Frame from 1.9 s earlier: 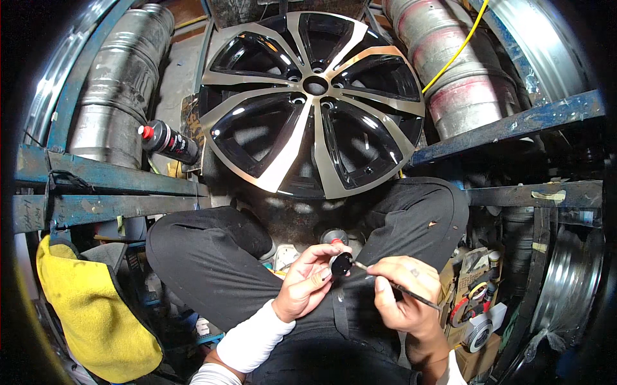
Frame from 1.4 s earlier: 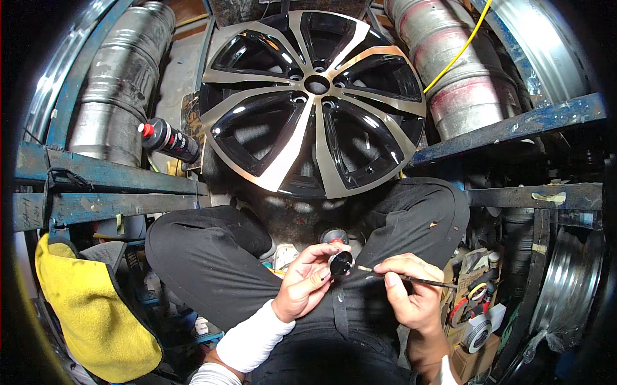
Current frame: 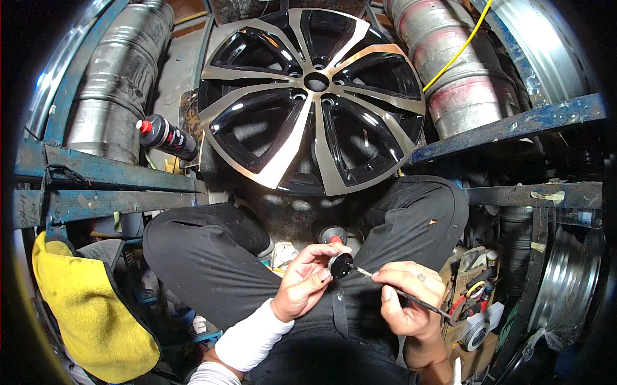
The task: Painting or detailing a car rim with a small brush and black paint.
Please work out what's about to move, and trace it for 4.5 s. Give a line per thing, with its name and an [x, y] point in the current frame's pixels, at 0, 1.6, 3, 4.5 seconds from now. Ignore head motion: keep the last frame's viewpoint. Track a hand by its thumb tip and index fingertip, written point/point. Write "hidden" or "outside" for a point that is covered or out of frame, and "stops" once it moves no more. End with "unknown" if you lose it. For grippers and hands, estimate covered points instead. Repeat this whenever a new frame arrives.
thin paintbrush: [401, 292] [389, 299] [400, 291] [396, 294]
right hand: [386, 287]/[382, 277] [376, 296]/[371, 286] [387, 286]/[383, 278] [385, 290]/[381, 282]

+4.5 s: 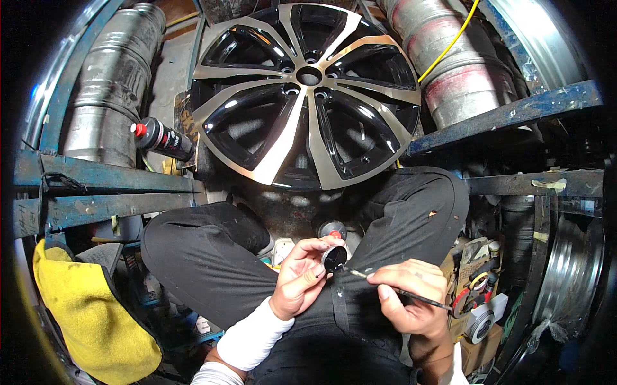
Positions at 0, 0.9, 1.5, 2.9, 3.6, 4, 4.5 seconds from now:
thin paintbrush: [396, 289] [399, 285] [405, 269] [396, 289] [397, 287] [401, 283] [395, 285]
right hand: [385, 284]/[380, 276] [381, 280]/[378, 275] [395, 268]/[389, 262] [382, 286]/[375, 276] [380, 283]/[376, 273] [389, 280]/[384, 272] [379, 281]/[375, 273]

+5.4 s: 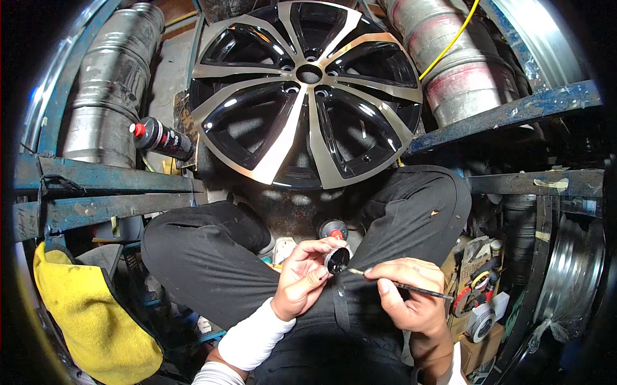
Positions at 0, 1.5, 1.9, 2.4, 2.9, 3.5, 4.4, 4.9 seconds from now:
thin paintbrush: [397, 284] [398, 280] [404, 271] [408, 269] [407, 268] [401, 282] [405, 275] [412, 266]
right hand: [382, 279]/[378, 272] [383, 277]/[378, 268] [392, 270]/[384, 264] [399, 268]/[390, 262] [399, 268]/[390, 259] [391, 282]/[385, 271] [393, 278]/[386, 269] [406, 265]/[395, 261]

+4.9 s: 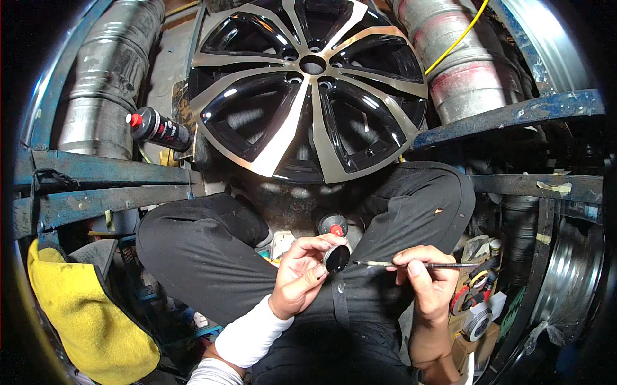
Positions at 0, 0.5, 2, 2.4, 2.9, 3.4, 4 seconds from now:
small cup of black paint: [336, 259] [337, 259] [197, 206] [135, 116] [130, 117] [128, 119] [138, 104]
thin paintbrush: [416, 265] [415, 260] [434, 159] [359, 87] [339, 95] [329, 92] [327, 93]
left hand: [323, 271]/[326, 245] [322, 272]/[326, 246] [176, 223]/[180, 180] [123, 128]/[131, 96] [129, 122]/[125, 100] [123, 122]/[128, 99] [131, 108]/[142, 85]
right hand: [410, 264]/[399, 260] [411, 255]/[398, 252] [454, 157]/[430, 148] [369, 82]/[352, 79] [344, 99]/[340, 94] [334, 94]/[329, 91] [331, 97]/[327, 92]

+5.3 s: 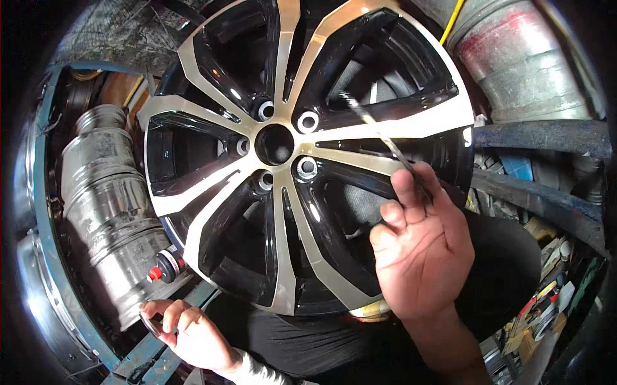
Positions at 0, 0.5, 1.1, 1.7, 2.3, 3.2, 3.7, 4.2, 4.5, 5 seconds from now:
small cup of black paint: [151, 324] [154, 322] [153, 323] [151, 334] [146, 329] [194, 371] outside [243, 361] [272, 369] [324, 376]
thin paintbrush: [388, 142] [420, 152] [317, 204] [318, 205] [306, 201] hidden hidden [293, 373] [315, 379] outside
left hand: [155, 329]/[139, 307] [156, 329]/[142, 304] [156, 329]/[139, 305] [154, 340]/[138, 322] [146, 325]/[138, 305] [192, 377]/[181, 355] outside [237, 364]/[230, 354] [234, 354]/[235, 346] [305, 372]/[314, 371]
right hand: [448, 197]/[418, 164] [462, 199]/[441, 174] [339, 203]/[313, 198] [335, 205]/[314, 196] [321, 210]/[309, 197] outside/[272, 382] [453, 366]/[457, 367] outside outside unknown

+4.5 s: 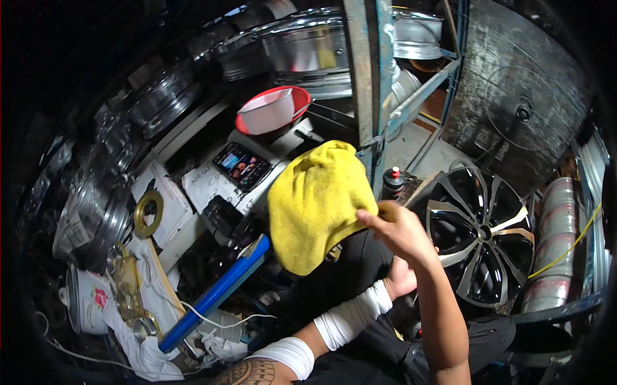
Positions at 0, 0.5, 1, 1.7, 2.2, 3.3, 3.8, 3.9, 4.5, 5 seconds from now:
small cup of black paint: [428, 265] [434, 298] [403, 306] [411, 282] [414, 283] [413, 281] [412, 281] [412, 280] [420, 295] hidden
thin paintbrush: [418, 298] [419, 325] [401, 325] [417, 299] [420, 299] [419, 297] [417, 297] [417, 297] [408, 317] hidden
yellow microfiber cloth: [320, 204] [383, 141] [514, 227] [479, 251] [477, 251] [486, 243] [484, 244] [485, 244] [499, 215] [298, 207]
left hand: [408, 239]/[429, 239] [426, 287]/[440, 288] [400, 295]/[412, 298] [405, 272]/[418, 273] [410, 274]/[419, 275] [406, 271]/[418, 273] [404, 271]/[417, 273] [404, 271]/[417, 273] [413, 286]/[426, 287] [424, 305]/[435, 308]
right hand: [367, 214]/[383, 210] [461, 109]/[439, 99] [541, 205]/[537, 197] [471, 231]/[473, 225] [466, 229]/[473, 224] [464, 224]/[470, 229] [460, 231]/[466, 232] [462, 234]/[467, 234] [531, 203]/[524, 196] [307, 163]/[307, 158]

